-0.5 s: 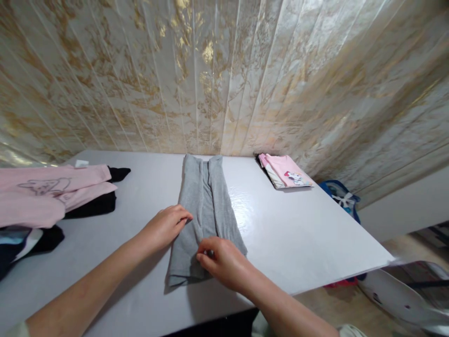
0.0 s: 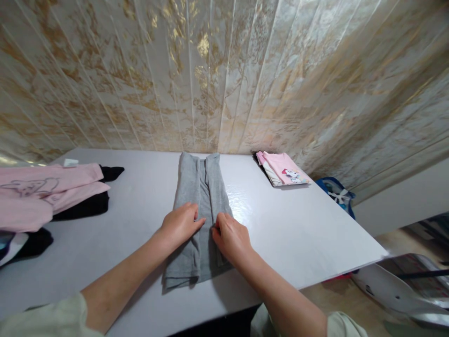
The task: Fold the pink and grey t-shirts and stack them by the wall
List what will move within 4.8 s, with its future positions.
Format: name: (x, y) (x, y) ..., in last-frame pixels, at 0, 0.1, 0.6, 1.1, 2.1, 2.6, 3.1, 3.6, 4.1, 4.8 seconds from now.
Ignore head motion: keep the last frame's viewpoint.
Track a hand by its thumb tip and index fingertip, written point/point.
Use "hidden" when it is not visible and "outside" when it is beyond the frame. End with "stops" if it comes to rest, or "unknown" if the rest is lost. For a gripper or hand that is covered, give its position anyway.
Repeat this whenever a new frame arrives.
left hand: (201, 219)/(196, 221) (198, 219)/(195, 222) (197, 218)/(195, 221) (202, 216)/(201, 221) (169, 278)/(171, 274) (163, 280)/(168, 279) (161, 286)/(167, 284) (161, 283)/(166, 280) (162, 284)/(167, 281) (162, 280)/(165, 278)
right hand: (217, 230)/(217, 228) (219, 229)/(218, 229) (219, 228)/(219, 227) (212, 228)/(213, 228) (204, 271)/(200, 272) (186, 286)/(183, 271) (176, 282)/(179, 272) (183, 269)/(182, 271) (183, 264)/(179, 266) (205, 268)/(198, 259)

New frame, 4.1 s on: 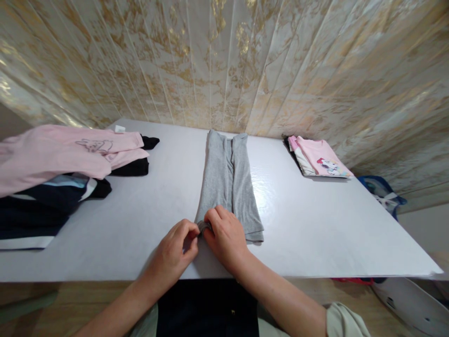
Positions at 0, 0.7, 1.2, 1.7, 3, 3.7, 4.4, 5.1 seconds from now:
grey t-shirt: (228, 183) (227, 184) (228, 183) (228, 182) (229, 183) (225, 188) (226, 165) (227, 164)
left hand: (192, 238)/(196, 237) (192, 235)/(194, 234) (220, 241)/(222, 236) (225, 238)/(231, 234) (232, 234)/(234, 236) (222, 166)/(223, 155) (221, 161)/(221, 158) (226, 200)/(228, 196)
right hand: (209, 227)/(205, 228) (229, 235)/(223, 225) (240, 241)/(236, 232) (237, 237)/(236, 236) (243, 242)/(239, 236) (230, 170)/(233, 157) (237, 166)/(234, 160) (237, 197)/(234, 198)

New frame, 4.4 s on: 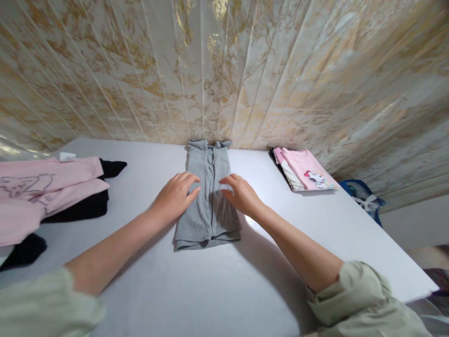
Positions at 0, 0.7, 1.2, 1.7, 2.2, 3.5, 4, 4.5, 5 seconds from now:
left hand: (201, 189)/(201, 183) (210, 239)/(212, 232) (213, 235)/(213, 230) (207, 245)/(209, 240) (209, 231)/(208, 231) (221, 258)/(226, 247) (224, 257)/(224, 241) (225, 265)/(227, 243) (219, 264)/(224, 245)
right hand: (222, 192)/(218, 184) (223, 232)/(219, 234) (228, 226)/(224, 225) (220, 239)/(218, 232) (217, 236)/(217, 229) (227, 233)/(222, 228) (228, 227)/(225, 226) (227, 218)/(223, 215) (248, 233)/(238, 227)

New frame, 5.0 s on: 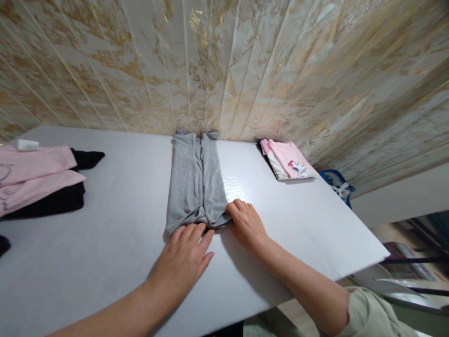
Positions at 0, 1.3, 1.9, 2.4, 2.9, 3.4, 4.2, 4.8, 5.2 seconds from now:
left hand: (207, 250)/(213, 232) (220, 218)/(221, 220) (222, 214)/(227, 211) (220, 214)/(224, 213) (222, 214)/(226, 211) (216, 219)/(225, 212) (208, 226)/(212, 223) (207, 226)/(214, 222) (210, 229)/(212, 230)
right hand: (236, 220)/(227, 215) (234, 218)/(234, 216) (233, 216)/(234, 215) (229, 218)/(231, 217) (235, 219)/(229, 211) (242, 219)/(237, 217) (235, 221)/(231, 216) stops

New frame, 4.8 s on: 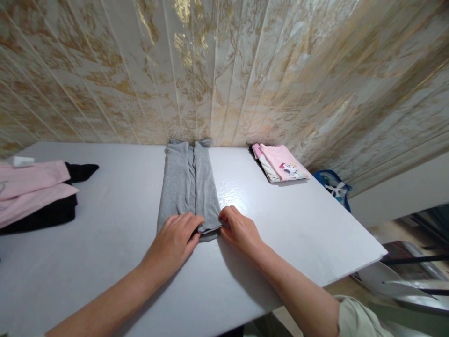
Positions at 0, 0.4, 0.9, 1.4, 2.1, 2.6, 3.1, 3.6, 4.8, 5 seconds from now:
left hand: (198, 233)/(204, 228) (200, 236)/(202, 237) (200, 236)/(202, 240) (199, 238)/(203, 243) (191, 245)/(191, 240) (187, 245)/(193, 241) (187, 244)/(195, 238) (188, 245)/(195, 237) (166, 237)/(171, 233) (161, 232)/(165, 230)
right hand: (227, 227)/(221, 221) (229, 228)/(221, 221) (230, 229)/(221, 223) (223, 230)/(223, 232) (204, 228)/(199, 231) (205, 227)/(200, 231) (189, 193)/(194, 196) (194, 189)/(197, 188) (196, 228)/(190, 230) (192, 238)/(187, 231)

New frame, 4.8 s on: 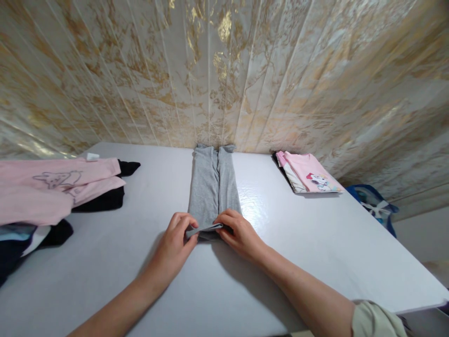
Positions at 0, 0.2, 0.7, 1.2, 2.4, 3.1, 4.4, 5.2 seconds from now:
left hand: (194, 233)/(198, 230) (190, 227)/(193, 226) (193, 228)/(199, 226) (188, 231)/(197, 223) (202, 234)/(204, 235) (204, 232)/(206, 232) (205, 235)/(207, 237) (211, 246)/(215, 243)
right hand: (220, 229)/(214, 229) (216, 237)/(212, 230) (218, 226)/(217, 231) (217, 245)/(212, 232) (224, 242)/(214, 238) (224, 245)/(216, 240) (225, 245)/(221, 242) (227, 240)/(226, 234)

